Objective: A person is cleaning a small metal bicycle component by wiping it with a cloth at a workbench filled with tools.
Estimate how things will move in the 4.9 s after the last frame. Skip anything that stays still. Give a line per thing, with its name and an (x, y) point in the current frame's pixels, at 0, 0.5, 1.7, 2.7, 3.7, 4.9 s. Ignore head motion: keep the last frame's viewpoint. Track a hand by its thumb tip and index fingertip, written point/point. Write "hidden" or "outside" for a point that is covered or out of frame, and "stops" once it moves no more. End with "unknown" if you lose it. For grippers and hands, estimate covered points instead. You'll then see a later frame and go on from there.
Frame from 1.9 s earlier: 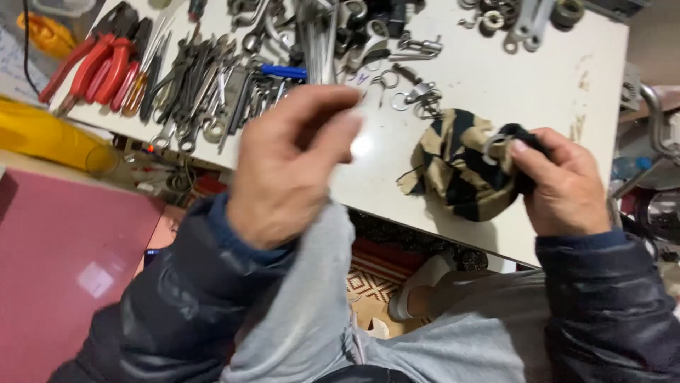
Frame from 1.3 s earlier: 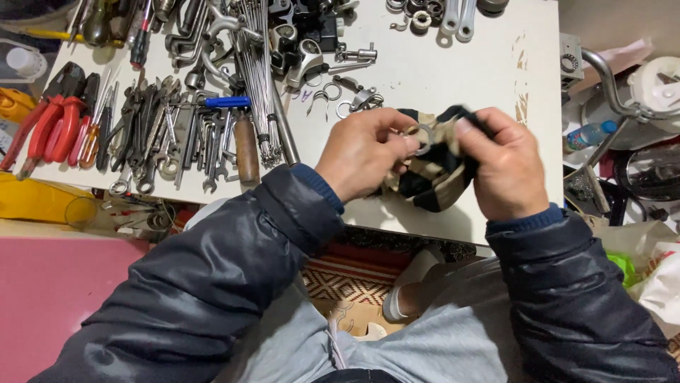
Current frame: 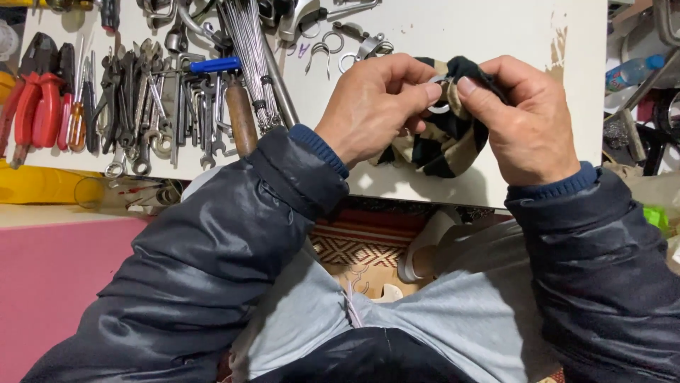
black and beige cloth: (446, 128) (448, 120) (442, 123) (432, 102) (415, 122) (406, 124)
small metal ring: (439, 95) (437, 85) (432, 95) (421, 95) (423, 81) hidden
left hand: (433, 94)/(439, 87) (428, 86)/(431, 81) (423, 86)/(428, 90) (414, 94)/(410, 100) (415, 69)/(415, 98) (405, 71)/(413, 77)
right hand: (465, 90)/(460, 85) (479, 75)/(469, 75) (458, 100)/(447, 85) (440, 89)/(445, 66) (440, 102)/(431, 87) (410, 107)/(405, 86)

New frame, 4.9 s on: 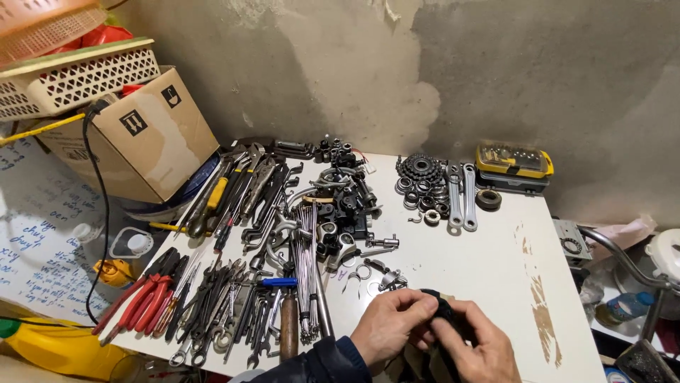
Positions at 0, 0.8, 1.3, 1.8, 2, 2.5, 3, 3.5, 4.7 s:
black and beige cloth: (433, 340) (440, 341) (443, 346) (438, 350) (451, 354) (444, 348) (441, 346) (457, 333) (445, 350)
left hand: (432, 305)/(438, 309) (439, 315)/(446, 298) (439, 323)/(442, 305) (439, 321)/(441, 314) (448, 322)/(454, 300) (445, 317)/(443, 291) (439, 307)/(440, 295) (428, 283)/(440, 301) (438, 295)/(439, 320)
right hand: (436, 328)/(433, 311) (458, 337)/(440, 321) (451, 339)/(436, 324) (460, 349)/(443, 329) (461, 334)/(451, 314) (454, 315)/(448, 306) (444, 322)/(437, 318) (476, 295)/(478, 291) (444, 331)/(442, 317)

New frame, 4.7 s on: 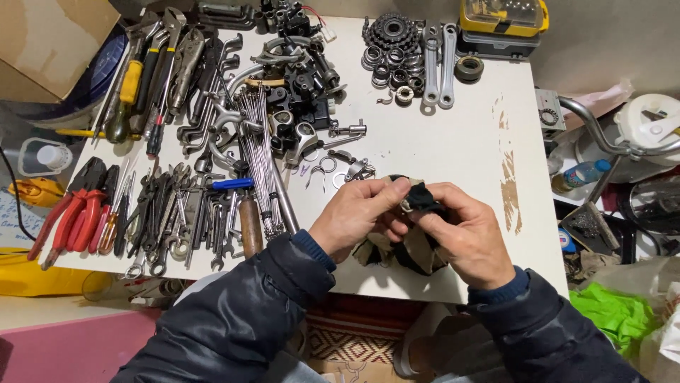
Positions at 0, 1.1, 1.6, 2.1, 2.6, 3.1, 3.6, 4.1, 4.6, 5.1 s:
small metal ring: (407, 199) hidden hidden hidden (420, 202) (420, 206) (422, 204) (424, 202) (417, 207) (415, 208)
left hand: (403, 181)/(406, 206) (416, 209)/(411, 201) (420, 217)/(408, 198) (414, 206)/(413, 208) (422, 215)/(414, 195) (417, 216)/(418, 208) (415, 205)/(421, 204) (423, 221)/(421, 204) (428, 224)/(422, 189) (425, 224)/(419, 192)
right hand: (411, 218)/(408, 204) (416, 213)/(417, 211) (411, 215)/(417, 208) (418, 210)/(412, 196) (417, 214)/(424, 198) (421, 214)/(426, 209) (440, 221)/(420, 198) (430, 210)/(428, 192) (423, 217)/(426, 200) (433, 212)/(427, 197)

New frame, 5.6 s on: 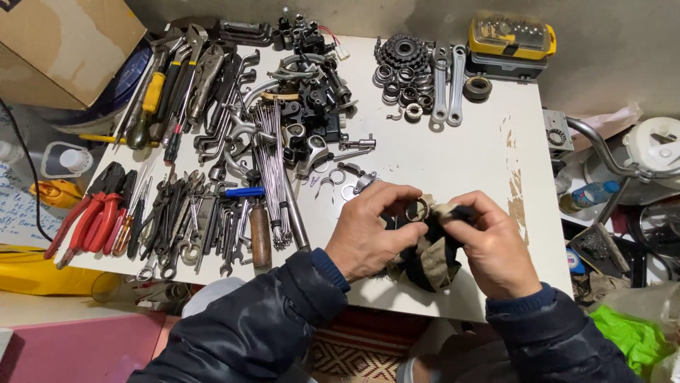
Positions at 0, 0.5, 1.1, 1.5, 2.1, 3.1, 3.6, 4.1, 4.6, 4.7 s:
left hand: (425, 228)/(418, 191) (428, 232)/(423, 197) (411, 214)/(410, 198) (418, 225)/(419, 207) (419, 224)/(422, 209) (413, 216)/(416, 207) (413, 218)/(416, 208) (424, 230)/(418, 212) (402, 211)/(409, 200) (403, 213)/(413, 202)
right hand: (444, 223)/(446, 209) (437, 218)/(448, 210) (447, 211)/(456, 201) (435, 218)/(442, 210) (445, 213)/(452, 204) (429, 222)/(440, 214) (433, 230)/(442, 221) (440, 220)/(451, 212) (442, 220)/(453, 209) (436, 219)/(447, 209)

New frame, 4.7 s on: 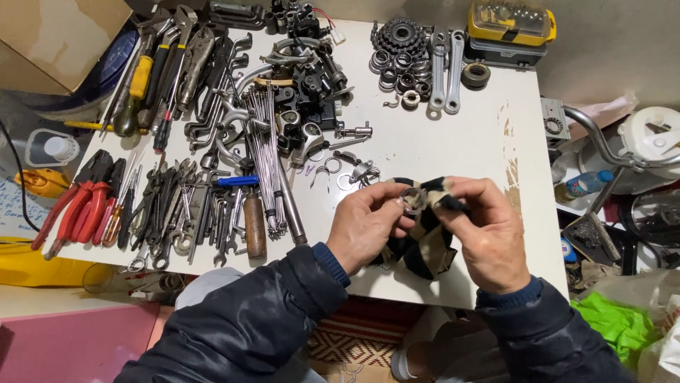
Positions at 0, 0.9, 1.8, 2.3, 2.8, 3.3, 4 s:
black and beige cloth: (425, 234) (422, 238) (421, 239) (416, 239) (415, 240) stops
small metal ring: (414, 200) (418, 224) (414, 216) (412, 210) stops
left hand: (398, 202)/(407, 190) (412, 222)/(418, 208) (407, 211)/(415, 200) stops
right hand: (431, 206)/(442, 196) (429, 215)/(435, 203) (424, 214)/(434, 206) (419, 218)/(425, 206) (421, 216)/(429, 209) (421, 215)/(430, 213) (413, 221)/(423, 217)

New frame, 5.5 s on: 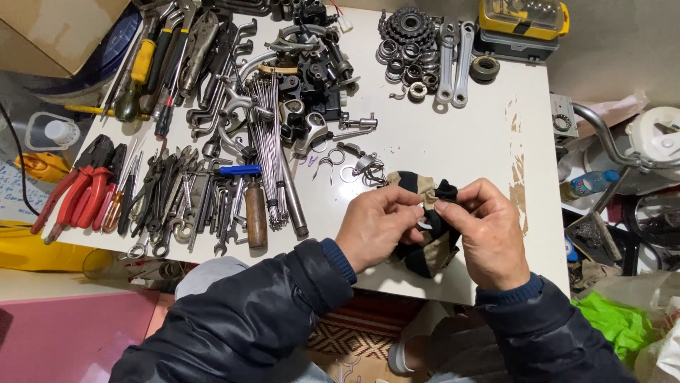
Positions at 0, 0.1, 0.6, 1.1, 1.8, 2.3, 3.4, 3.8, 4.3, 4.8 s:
small metal ring: (424, 217) (423, 214) (421, 216) (421, 209) (421, 222) (423, 223) (419, 207) stops

